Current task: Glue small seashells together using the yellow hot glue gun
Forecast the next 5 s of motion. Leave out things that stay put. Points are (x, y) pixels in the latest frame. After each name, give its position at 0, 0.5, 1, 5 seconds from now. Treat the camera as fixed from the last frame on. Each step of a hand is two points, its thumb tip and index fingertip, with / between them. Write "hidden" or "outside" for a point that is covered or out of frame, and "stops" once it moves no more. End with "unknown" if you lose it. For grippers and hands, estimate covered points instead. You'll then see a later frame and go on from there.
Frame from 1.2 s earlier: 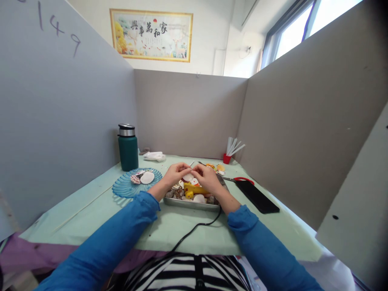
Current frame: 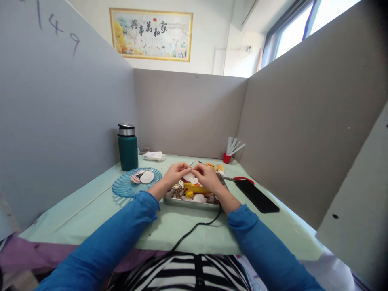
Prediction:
white seashell craft piece: (189, 175) (190, 174) (190, 173) (206, 162)
left hand: (194, 169)/(192, 170) (193, 169)/(193, 168) (191, 169)/(193, 167) (207, 159)/(207, 158)
right hand: (192, 171)/(193, 174) (193, 170)/(193, 173) (194, 170)/(194, 172) outside

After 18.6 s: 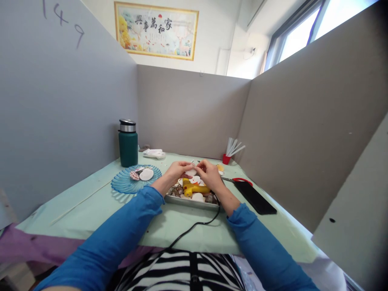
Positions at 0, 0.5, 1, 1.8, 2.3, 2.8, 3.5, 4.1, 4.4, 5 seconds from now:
yellow hot glue gun: (194, 188) (192, 189) (199, 159) stops
white seashell craft piece: (190, 171) (186, 168) (183, 166) (182, 165) stops
left hand: (195, 166)/(195, 166) (188, 163)/(186, 162) (184, 160)/(182, 159) (185, 160)/(182, 160) (184, 160)/(181, 160) stops
right hand: (195, 167)/(197, 168) (194, 191)/(195, 185) (203, 161)/(203, 166) (198, 172)/(196, 170) stops

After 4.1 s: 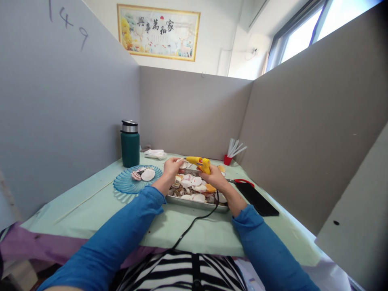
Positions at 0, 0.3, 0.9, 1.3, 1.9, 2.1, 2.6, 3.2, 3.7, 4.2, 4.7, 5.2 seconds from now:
yellow hot glue gun: (200, 162) (200, 162) (201, 161) (204, 160) (204, 159) (204, 159) (203, 160) (204, 160) (199, 174) (197, 187) stops
white seashell craft piece: (183, 165) (183, 165) (183, 163) (184, 163) (185, 163) (185, 163) (185, 163) (183, 162) (181, 161) (190, 168) (193, 170) (193, 171)
left hand: (185, 160)/(182, 160) (185, 160)/(183, 161) (185, 159)/(182, 160) (186, 160)/(184, 159) (185, 160)/(184, 159) (185, 160)/(184, 159) (186, 160)/(184, 159) (184, 160)/(182, 158) (182, 159)/(180, 158) (194, 163)/(189, 163) (197, 165)/(193, 164) (198, 166)/(194, 165)
right hand: (201, 174)/(198, 170) (201, 174)/(197, 170) (201, 174)/(198, 172) (204, 174)/(207, 175) (204, 174)/(207, 175) (204, 174)/(207, 175) (204, 174)/(207, 175) (205, 174)/(207, 175) (197, 181)/(198, 177) (197, 173)/(199, 173) (199, 167)/(201, 173) (199, 167)/(202, 174)

